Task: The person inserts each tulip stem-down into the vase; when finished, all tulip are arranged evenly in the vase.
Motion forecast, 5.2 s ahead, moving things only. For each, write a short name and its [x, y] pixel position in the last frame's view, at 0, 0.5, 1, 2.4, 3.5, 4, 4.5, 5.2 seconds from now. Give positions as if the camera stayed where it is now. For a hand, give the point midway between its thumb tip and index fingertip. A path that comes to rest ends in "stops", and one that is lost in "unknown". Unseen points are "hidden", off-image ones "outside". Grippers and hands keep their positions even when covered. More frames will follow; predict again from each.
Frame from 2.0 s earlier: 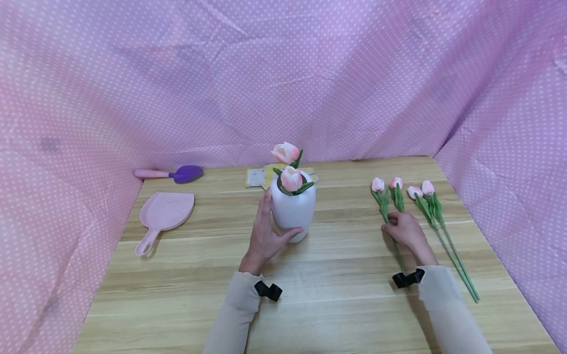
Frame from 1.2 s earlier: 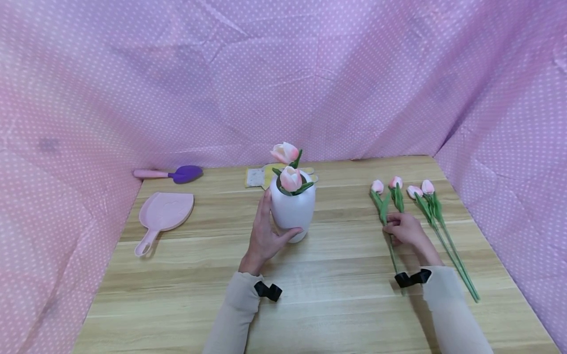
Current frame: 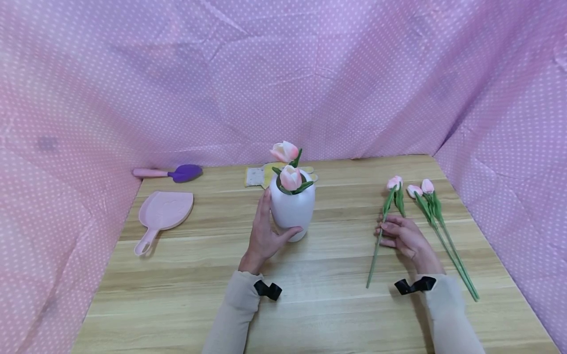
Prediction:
pink tulip with green stem: [383, 222] [385, 219] [394, 214] [414, 192] [404, 156] [406, 149] [402, 145] [413, 146]
right hand: [382, 223] [382, 222] [392, 216] [414, 189] [399, 153] [394, 148] [383, 146] [385, 149]

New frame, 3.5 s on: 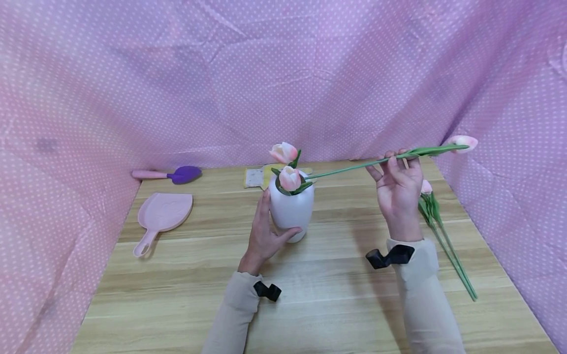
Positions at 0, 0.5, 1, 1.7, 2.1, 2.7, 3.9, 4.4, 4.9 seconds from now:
pink tulip with green stem: [401, 156] [404, 150] [400, 145] [410, 147] [413, 147] [416, 149] [378, 132] [357, 125] [340, 127]
right hand: [397, 154] [392, 149] [381, 147] [383, 149] [383, 150] [377, 153] [346, 141] [326, 142] [312, 152]

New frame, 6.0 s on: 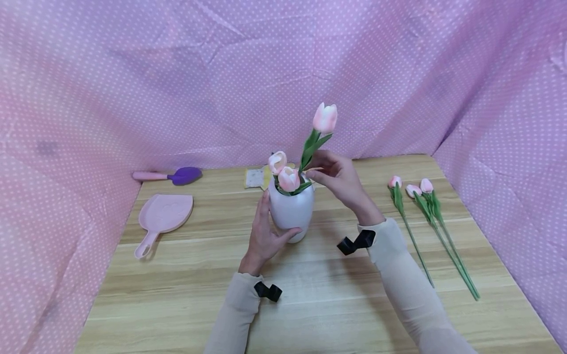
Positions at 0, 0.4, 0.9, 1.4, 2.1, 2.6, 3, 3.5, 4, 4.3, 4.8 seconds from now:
pink tulip with green stem: [314, 140] [300, 160] stops
right hand: [304, 164] [310, 163] [341, 158] [379, 157] [406, 176] [408, 195] [408, 205] [405, 217] [404, 220] [406, 222] [401, 222]

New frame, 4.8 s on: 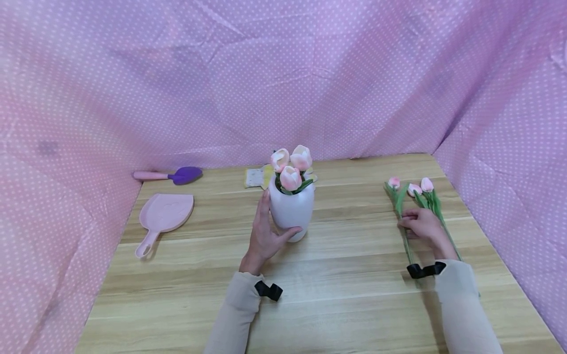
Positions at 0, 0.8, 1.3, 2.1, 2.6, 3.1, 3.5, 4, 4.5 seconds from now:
pink tulip with green stem: [401, 220] [392, 216] [390, 213] [397, 206] [400, 205] [405, 200] [414, 190] [413, 174] [405, 163]
right hand: [401, 221] [393, 217] [392, 212] [400, 207] [404, 204] [408, 199] [418, 189] [417, 172] [407, 161]

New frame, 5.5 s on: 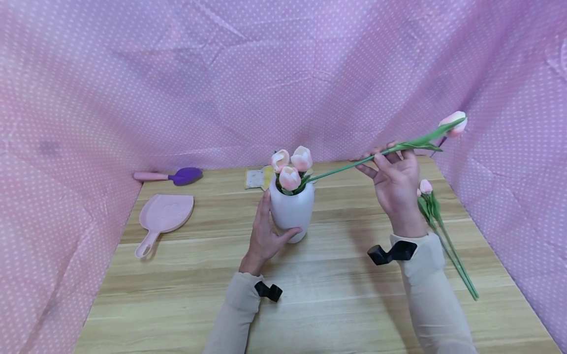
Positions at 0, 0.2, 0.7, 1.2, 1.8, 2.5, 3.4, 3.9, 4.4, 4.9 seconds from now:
pink tulip with green stem: [394, 148] [392, 146] [385, 144] [366, 147] [349, 149] [348, 148] [324, 157] [312, 162] stops
right hand: [382, 149] [376, 149] [359, 152] [335, 160] [315, 171] [336, 156] [330, 169] [330, 168] [366, 167] [413, 169]

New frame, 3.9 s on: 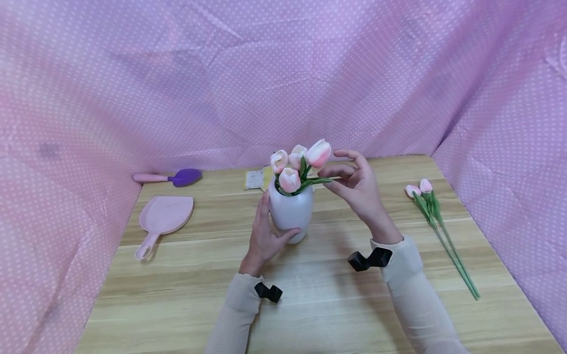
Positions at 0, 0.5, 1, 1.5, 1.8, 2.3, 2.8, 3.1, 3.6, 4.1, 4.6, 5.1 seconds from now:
pink tulip with green stem: [434, 227] [434, 227] [434, 227] [434, 227] [434, 227] [434, 227] [434, 227] [435, 227] [435, 229] [427, 230] [422, 232] [412, 232]
right hand: [329, 168] [365, 167] [412, 168] [437, 185] [442, 197] [439, 212] [436, 223] [436, 227] [438, 230] [428, 232] [416, 236] [410, 233]

